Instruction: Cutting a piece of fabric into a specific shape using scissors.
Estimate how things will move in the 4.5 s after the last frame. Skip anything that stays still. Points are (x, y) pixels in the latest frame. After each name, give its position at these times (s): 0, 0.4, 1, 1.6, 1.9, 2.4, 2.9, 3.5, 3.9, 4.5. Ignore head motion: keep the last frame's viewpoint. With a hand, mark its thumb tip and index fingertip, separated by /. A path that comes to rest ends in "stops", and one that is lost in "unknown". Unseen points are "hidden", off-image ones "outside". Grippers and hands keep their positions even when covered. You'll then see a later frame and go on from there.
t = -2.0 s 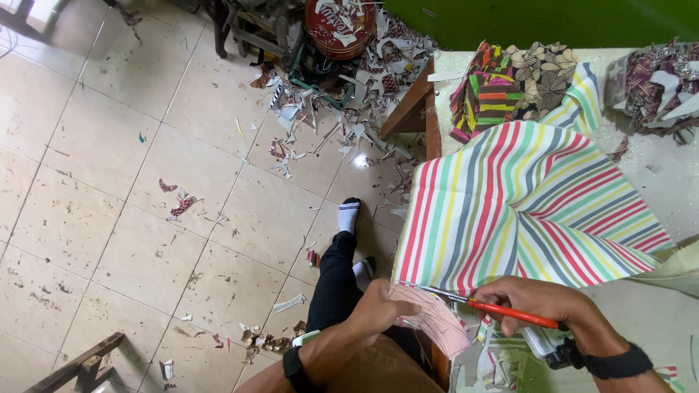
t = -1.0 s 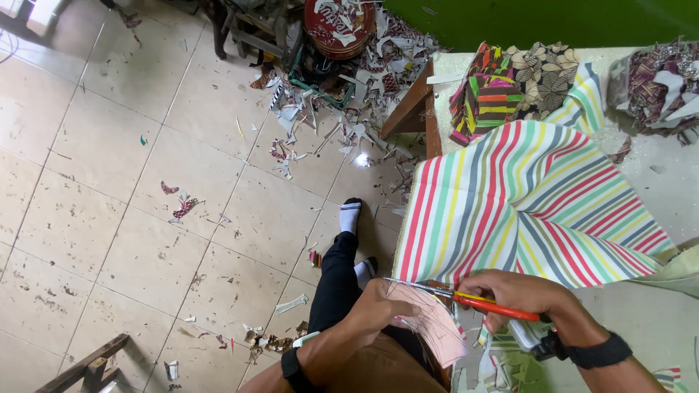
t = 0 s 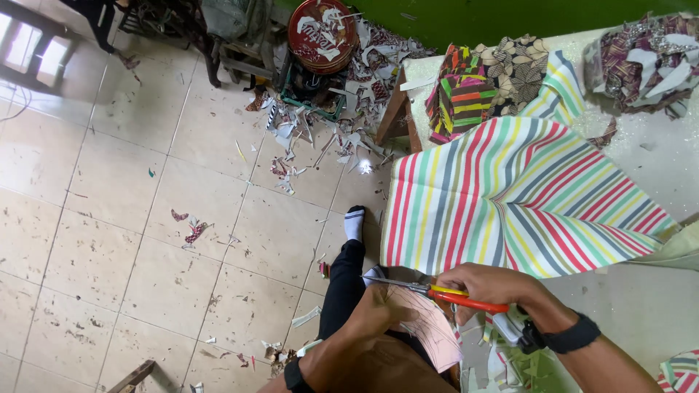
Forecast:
scissors with orange and yellow handles: (436, 291) (505, 303) (543, 392) outside outside outside (440, 387) outside outside outside
pink pattern template with striped fabric piece: (423, 321) (445, 317) (501, 378) outside outside (515, 347) (491, 301) (490, 329) (503, 392) outside
large striped fabric sheet: (505, 201) (484, 215) stops
left hand: (414, 312)/(413, 299) (434, 310)/(433, 296) (508, 384)/(520, 359) outside outside (519, 378)/(521, 371) (499, 332)/(507, 324) (486, 358)/(492, 355) outside outside
right hand: (457, 328)/(452, 304) (497, 347)/(488, 308) outside/(525, 380) outside outside outside (411, 390)/(432, 369) outside outside outside

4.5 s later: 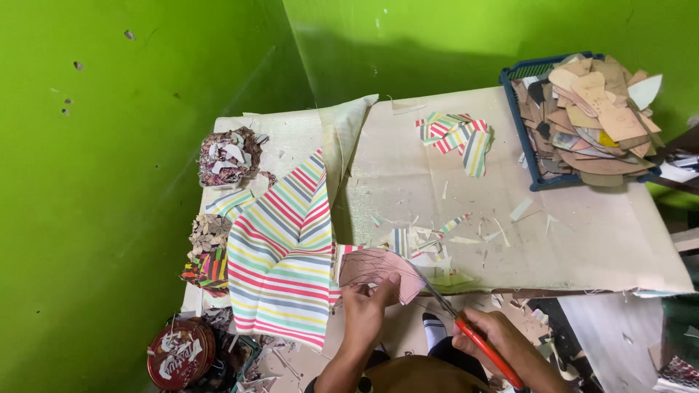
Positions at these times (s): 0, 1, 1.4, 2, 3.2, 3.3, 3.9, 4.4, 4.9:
scissors with orange and yellow handles: (460, 321) (510, 313) (529, 301) (519, 300) (520, 274) (518, 273) (522, 272) (524, 270) (518, 275)
pink pattern template with striped fabric piece: (380, 271) (441, 272) (459, 265) (454, 262) (476, 235) (475, 234) (475, 236) stops
left hand: (395, 276)/(393, 270) (458, 279)/(453, 272) (480, 274)/(470, 266) (473, 270)/(470, 265) (495, 245)/(492, 240) (493, 245)/(490, 239) (493, 249)/(488, 244) (494, 249)/(489, 240) (490, 251)/(484, 238)
right hand: (450, 341)/(461, 340) (514, 323)/(511, 323) (528, 324)/(527, 305) (515, 325)/(521, 308) (530, 266)/(518, 286) (524, 272)/(517, 287) (532, 295)/(514, 285) (561, 297)/(518, 289) (524, 303)/(520, 292)

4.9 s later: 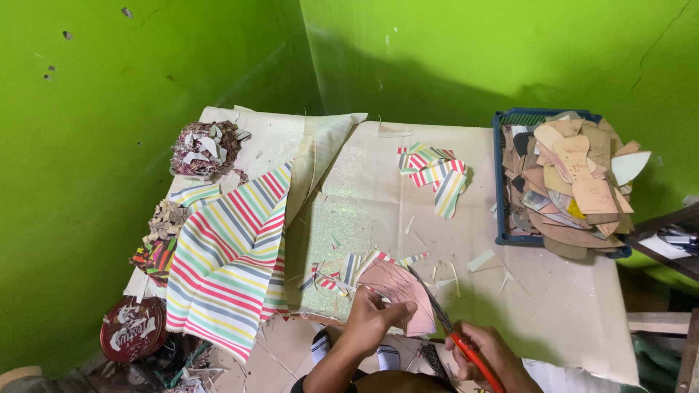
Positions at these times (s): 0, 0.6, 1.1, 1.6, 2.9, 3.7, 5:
scissors with orange and yellow handles: (451, 332) (456, 334) (451, 336) (448, 335) (447, 335) (464, 317) (449, 332)
pink pattern template with striped fabric piece: (398, 289) (400, 296) (404, 297) (402, 298) (398, 301) (401, 300) (404, 321)
left hand: (412, 307)/(411, 291) (412, 312)/(409, 303) (416, 315)/(414, 307) (414, 316)/(412, 303) (413, 319)/(410, 303) (413, 321)/(411, 305) (401, 315)/(403, 306)
right hand: (447, 365)/(451, 350) (465, 376)/(448, 339) (463, 336)/(443, 340) (442, 370)/(444, 354) (467, 391)/(445, 351) (442, 337)/(441, 319) (430, 353)/(439, 340)

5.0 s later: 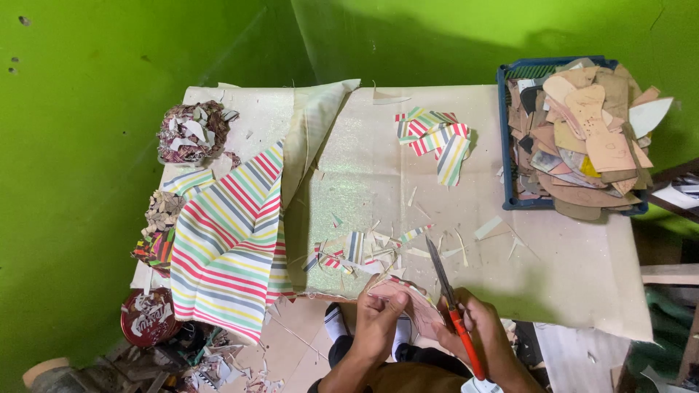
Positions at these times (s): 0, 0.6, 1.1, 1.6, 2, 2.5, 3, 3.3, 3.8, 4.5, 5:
scissors with orange and yellow handles: (453, 308) (456, 310) (465, 336) (449, 325) (443, 325) (445, 325) (444, 323) (439, 323) (432, 322) stops
pink pattern template with striped fabric piece: (406, 300) (411, 306) (402, 302) (387, 300) (382, 298) (382, 295) (382, 293) (384, 292) (381, 296) (378, 297) (374, 302)
left hand: (403, 296)/(404, 286) (406, 292)/(407, 280) (389, 288)/(390, 275) (378, 289)/(376, 274) (371, 287)/(373, 277) (366, 287)/(372, 280) (369, 283)/(372, 274) (373, 286)/(381, 282) (367, 288)/(368, 277) (364, 292)/(364, 291) (365, 297)/(364, 291)
right hand: (435, 330)/(443, 316) (439, 335)/(448, 323) (457, 368)/(469, 317) (435, 361)/(459, 305) (432, 365)/(450, 307) (430, 365)/(451, 307) (432, 365)/(449, 305) (428, 361)/(448, 308) (421, 364)/(438, 302) (415, 362)/(438, 313) (417, 373)/(437, 316)

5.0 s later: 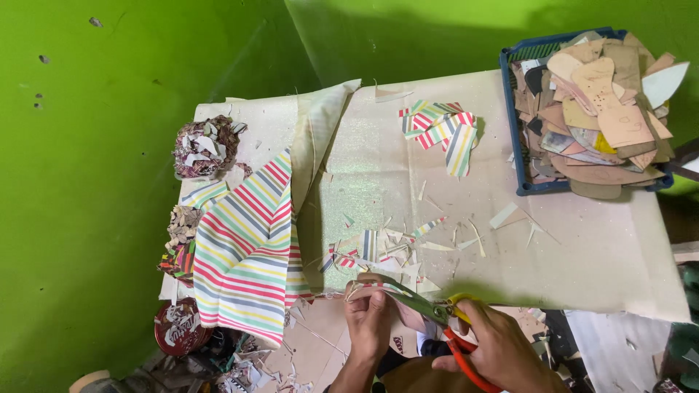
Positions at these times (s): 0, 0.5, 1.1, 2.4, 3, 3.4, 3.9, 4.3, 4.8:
pink pattern template with striped fabric piece: (388, 297) (390, 299) (392, 301) (395, 306) (398, 302) stops
left hand: (379, 292)/(377, 286) (380, 295)/(379, 286) (383, 296)/(382, 286) (395, 300)/(391, 297) (396, 297)/(395, 290) (399, 296)/(398, 289) (398, 296)/(397, 289) (396, 299)/(398, 293) (399, 298)/(394, 289)
right hand: (434, 366)/(452, 308) (433, 370)/(450, 305) (434, 377)/(452, 306) (433, 377)/(454, 304) (439, 379)/(450, 307) (436, 372)/(455, 297) (430, 371)/(450, 298) (437, 374)/(452, 306) (453, 381)/(459, 291)

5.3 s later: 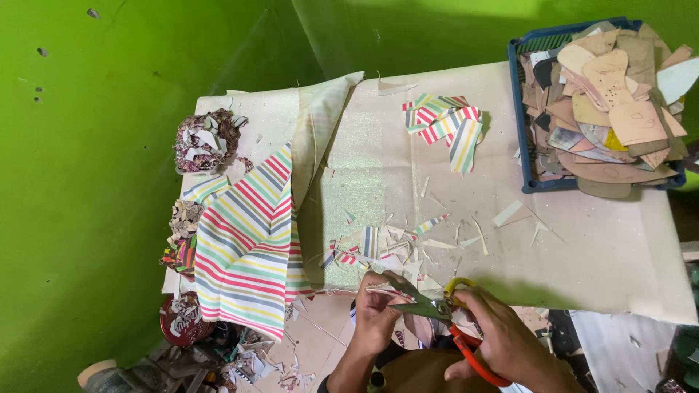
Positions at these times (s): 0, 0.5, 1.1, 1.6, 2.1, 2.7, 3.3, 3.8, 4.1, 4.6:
scissors with orange and yellow handles: (449, 313) (445, 314) (444, 315) (445, 315) (444, 314) (443, 314) (441, 316) (442, 321) (437, 327) (409, 326)
pink pattern template with striped fabric piece: (406, 307) (406, 308) (404, 310) (407, 313) (412, 321) (411, 323) (409, 327) (405, 327) (393, 330) (353, 320)
left hand: (405, 301)/(393, 287) (402, 301)/(393, 290) (399, 300)/(390, 289) (402, 301)/(392, 285) (407, 307)/(399, 291) (409, 305)/(399, 290) (407, 309)/(401, 295) (407, 313)/(402, 300) (399, 313)/(394, 300) (364, 304)/(366, 287)
right hand: (446, 381)/(458, 292) (439, 379)/(456, 295) (435, 377)/(458, 303) (433, 372)/(451, 303) (434, 376)/(455, 297) (432, 371)/(451, 302) (432, 379)/(445, 303) (430, 374)/(449, 314) (440, 386)/(438, 330) (407, 379)/(402, 320)

